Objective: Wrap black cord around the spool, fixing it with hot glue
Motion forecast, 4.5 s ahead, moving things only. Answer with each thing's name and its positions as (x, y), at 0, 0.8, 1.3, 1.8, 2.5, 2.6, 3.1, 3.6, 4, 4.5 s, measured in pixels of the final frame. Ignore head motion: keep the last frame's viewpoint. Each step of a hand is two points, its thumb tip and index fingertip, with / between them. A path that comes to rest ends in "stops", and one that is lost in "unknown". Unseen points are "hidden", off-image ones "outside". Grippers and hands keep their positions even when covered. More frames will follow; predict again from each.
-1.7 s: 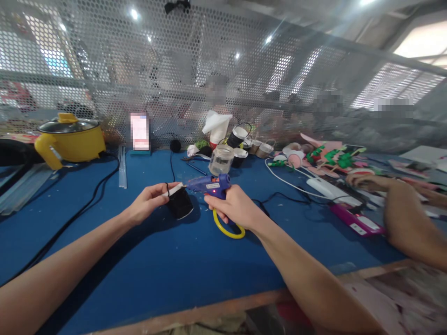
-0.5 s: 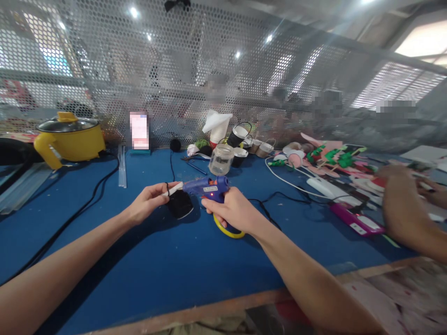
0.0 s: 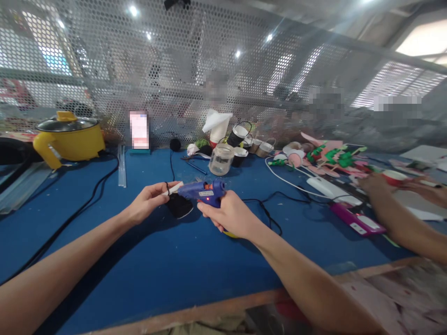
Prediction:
blue hot glue gun: (207, 191) (213, 182) (211, 183) (205, 192) (213, 182) (215, 178) (231, 139) (228, 146) stops
right hand: (200, 205)/(208, 214) (206, 195)/(216, 208) (206, 198)/(213, 207) (199, 206)/(207, 215) (207, 195)/(215, 206) (208, 193)/(216, 203) (227, 144)/(226, 151) (234, 141)/(237, 149) (160, 177)/(176, 196) (184, 180)/(184, 182)

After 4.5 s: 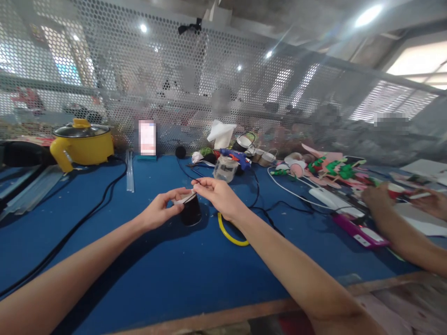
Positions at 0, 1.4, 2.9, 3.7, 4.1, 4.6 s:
left hand: (186, 204)/(181, 209) (189, 207)/(192, 198) (191, 211)/(196, 203) (191, 212)/(196, 201) (191, 212)/(196, 203) (191, 213)/(196, 205)
right hand: (193, 186)/(193, 188) (194, 188)/(196, 193) (196, 194)/(197, 199) stops

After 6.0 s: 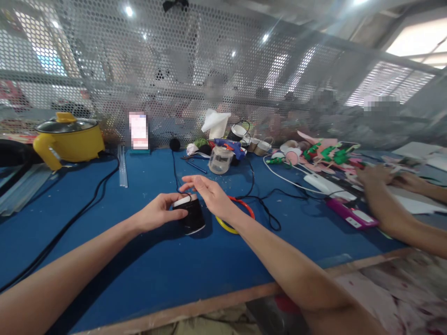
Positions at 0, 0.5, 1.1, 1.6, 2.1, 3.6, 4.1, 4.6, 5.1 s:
blue hot glue gun: (232, 146) (229, 144) (233, 134) (214, 180) (208, 189) (207, 191) (208, 190) stops
white spool wrapped in black cord: (190, 214) (187, 201) stops
left hand: (189, 212)/(194, 208) (183, 202)/(178, 205) (181, 203)/(179, 205) (181, 201)/(178, 203) (180, 201)/(179, 201) (182, 201)/(180, 203) stops
right hand: (194, 178)/(182, 182) (231, 143)/(234, 148) (227, 147)/(227, 143) (208, 195)/(212, 199) (206, 201)/(214, 208) (207, 202)/(210, 207) (207, 203)/(211, 207) (208, 201)/(213, 209) (210, 200)/(214, 208)

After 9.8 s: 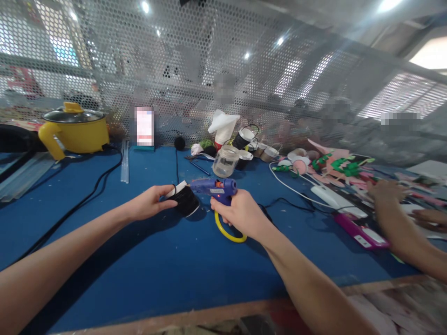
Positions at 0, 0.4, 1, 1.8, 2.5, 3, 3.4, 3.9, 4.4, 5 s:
blue hot glue gun: (217, 187) (213, 193) (214, 190) (241, 146) (237, 150) stops
white spool wrapped in black cord: (186, 199) (185, 200) (185, 199) (185, 199) (186, 200) (188, 206) (188, 208) (188, 205) (193, 210) (194, 208)
black cord: (177, 167) (177, 167) (177, 167) (177, 167) (177, 167) (174, 169) (174, 169) (186, 165) (192, 170) (192, 170)
left hand: (180, 202)/(174, 204) (180, 202)/(173, 205) (180, 202)/(175, 205) (178, 201)/(171, 204) (179, 203)/(174, 205) (180, 208)/(179, 209) (180, 208)/(185, 203) (183, 206)/(183, 205) (186, 211)/(186, 209) (184, 210)/(184, 210)
right hand: (213, 202)/(216, 210) (210, 205)/(216, 213) (212, 204)/(215, 213) (235, 154)/(236, 160) (222, 139)/(227, 153) (173, 186)/(181, 195) (175, 180)/(180, 196) (190, 180)/(191, 187) (199, 185)/(202, 190) (199, 184)/(200, 191)

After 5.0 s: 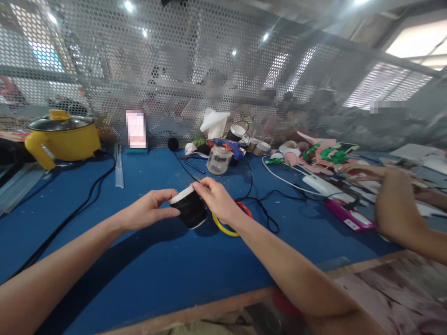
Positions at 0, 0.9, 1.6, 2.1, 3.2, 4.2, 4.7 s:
blue hot glue gun: (230, 147) (230, 147) (230, 147) (230, 147) (231, 147) (220, 164) (212, 181)
white spool wrapped in black cord: (191, 207) (186, 212) (184, 211) (182, 210) (181, 204) (183, 210) (182, 206)
left hand: (181, 211)/(181, 211) (186, 210)/(180, 213) (184, 211)/(180, 211) (183, 205)/(178, 208) (178, 202)/(171, 208) (181, 202)/(174, 207) (177, 199)/(171, 204)
right hand: (194, 183)/(195, 191) (191, 189)/(192, 195) (191, 191)/(193, 198) (189, 192)/(192, 197) (234, 134)/(241, 145) (213, 178)/(212, 172) (211, 193)/(210, 192)

